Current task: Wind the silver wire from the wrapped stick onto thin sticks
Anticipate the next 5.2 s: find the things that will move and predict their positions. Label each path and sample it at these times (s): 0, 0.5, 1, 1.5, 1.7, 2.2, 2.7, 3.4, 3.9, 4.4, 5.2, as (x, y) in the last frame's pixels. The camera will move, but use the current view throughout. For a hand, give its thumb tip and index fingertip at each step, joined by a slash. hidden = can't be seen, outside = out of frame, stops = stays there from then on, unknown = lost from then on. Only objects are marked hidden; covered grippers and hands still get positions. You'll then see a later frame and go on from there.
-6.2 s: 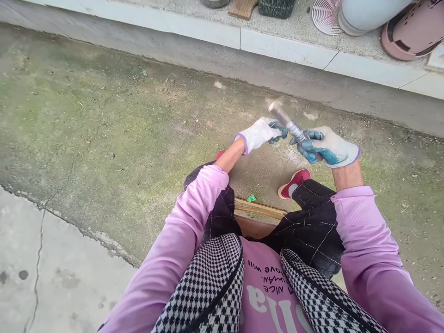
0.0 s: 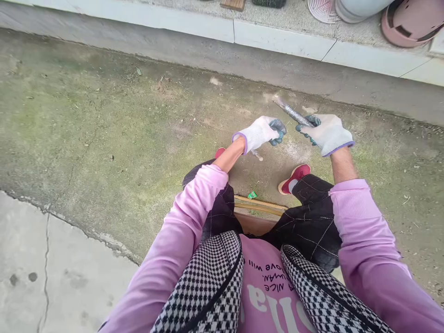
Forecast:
dark wooden stick wound with silver wire: (297, 117) (290, 125) (290, 128) (288, 124) (276, 154) (284, 137) (292, 127) (292, 118) (288, 125) (286, 137) (294, 109)
light brown stick wrapped in silver wire: (255, 153) (257, 147) (262, 150) (266, 152) (265, 144) hidden hidden hidden (252, 140) (258, 140) (266, 142)
left hand: (277, 138)/(286, 135) (272, 130)/(276, 129) (278, 134)/(281, 130) (279, 138)/(282, 137) (272, 139)/(274, 142) (271, 131)/(274, 135) (279, 133)/(282, 137) (278, 131)/(278, 133) (282, 129)/(279, 131) unknown
right hand: (291, 130)/(298, 132) (290, 148)/(291, 142) (291, 140)/(296, 142) (286, 144)/(292, 140) (284, 163)/(289, 160) (290, 145)/(293, 147) (290, 138)/(299, 137) (288, 142)/(295, 137) (286, 146)/(290, 141) (291, 148)/(295, 149) (283, 127)/(296, 128)

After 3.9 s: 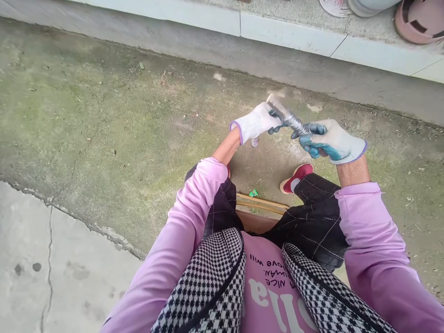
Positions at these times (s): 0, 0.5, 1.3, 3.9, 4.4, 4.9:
dark wooden stick wound with silver wire: (293, 123) (289, 136) (300, 108) (433, 75) hidden hidden
light brown stick wrapped in silver wire: (256, 138) (261, 139) (270, 140) (295, 113) (291, 107) (278, 103)
right hand: (291, 145)/(294, 140) (294, 147)/(299, 149) (288, 125)/(300, 127) outside/(440, 43) unknown

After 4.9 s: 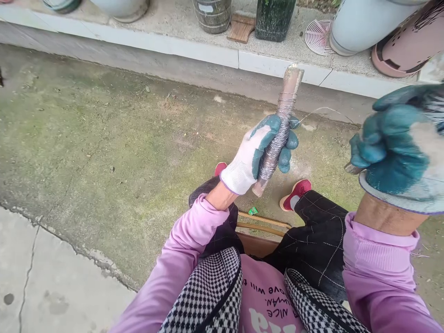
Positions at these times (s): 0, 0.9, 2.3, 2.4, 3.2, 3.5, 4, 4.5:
dark wooden stick wound with silver wire: hidden (385, 86) (399, 109) (396, 116) (382, 105) (385, 101) (349, 103) (366, 114)
light brown stick wrapped in silver wire: (279, 132) (289, 131) (283, 129) (278, 128) (286, 130) (288, 129) (277, 125) (261, 123)
left hand: (285, 104)/(294, 126) (305, 120)/(303, 121) (289, 114)/(290, 130) (285, 111)/(288, 125) (298, 133)/(288, 127) (299, 132)/(290, 128) (286, 120)/(286, 116) (282, 112)/(279, 108)

